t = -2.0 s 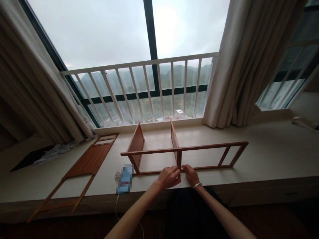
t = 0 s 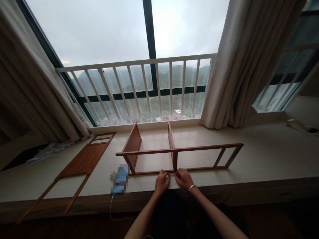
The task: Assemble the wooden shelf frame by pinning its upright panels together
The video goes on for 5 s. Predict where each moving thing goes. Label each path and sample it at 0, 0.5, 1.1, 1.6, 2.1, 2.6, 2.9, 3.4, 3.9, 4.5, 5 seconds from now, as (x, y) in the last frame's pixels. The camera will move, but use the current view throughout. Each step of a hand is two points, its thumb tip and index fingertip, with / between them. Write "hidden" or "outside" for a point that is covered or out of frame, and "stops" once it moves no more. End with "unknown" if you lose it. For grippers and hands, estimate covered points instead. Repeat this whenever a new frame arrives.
left hand: (169, 176)/(171, 175) (168, 176)/(169, 176) (167, 176)/(169, 175) (157, 174)/(160, 168) (153, 173)/(156, 166) stops
right hand: (177, 176)/(177, 176) (176, 177)/(176, 178) (180, 172)/(179, 172) (184, 170)/(181, 166) (186, 172)/(183, 165) stops

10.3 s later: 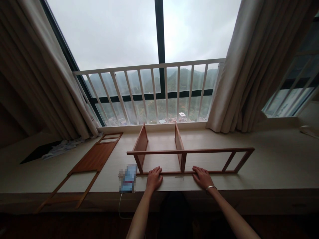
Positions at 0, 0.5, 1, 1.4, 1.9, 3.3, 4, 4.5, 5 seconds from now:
small dark screw: hidden hidden hidden hidden hidden hidden (118, 172) (159, 181) (174, 175)
left hand: (161, 176)/(163, 168) (161, 176)/(163, 168) (161, 176)/(163, 169) (157, 183)/(161, 174) (118, 178)/(117, 176) (123, 169)/(123, 170) (122, 171)/(121, 171) (159, 184)/(160, 184) (174, 178)/(174, 179)

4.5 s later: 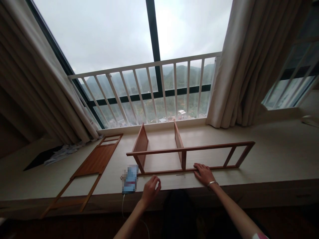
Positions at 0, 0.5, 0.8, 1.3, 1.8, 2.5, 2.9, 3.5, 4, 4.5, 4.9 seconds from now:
small dark screw: (159, 181) (174, 174) (177, 172) (167, 161) (165, 164) (163, 165) (161, 167) (160, 169) hidden hidden hidden
left hand: (159, 184)/(160, 184) (175, 177)/(175, 178) (177, 174)/(178, 175) (168, 160)/(170, 161) (166, 165)/(168, 165) (163, 167)/(165, 167) (162, 168)/(164, 168) (161, 170)/(163, 169) (165, 171)/(167, 172) stops

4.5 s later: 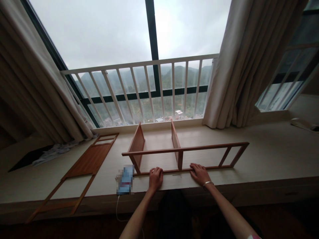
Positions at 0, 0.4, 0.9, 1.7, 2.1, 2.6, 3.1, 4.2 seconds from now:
left hand: (162, 172)/(164, 172) (162, 173)/(165, 172) (161, 174)/(165, 171) (161, 175)/(165, 173) (161, 174)/(165, 173) (162, 174)/(166, 173) (162, 172)/(165, 172) (158, 169)/(158, 167)

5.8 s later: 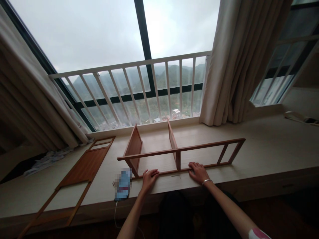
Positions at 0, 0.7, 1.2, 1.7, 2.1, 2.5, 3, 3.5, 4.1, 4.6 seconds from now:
left hand: (159, 174)/(159, 170) (159, 174)/(159, 171) (159, 173)/(159, 173) (159, 173)/(159, 170) (158, 174)/(159, 169) (158, 173)/(159, 169) (155, 176)/(155, 167) (151, 177)/(153, 175) stops

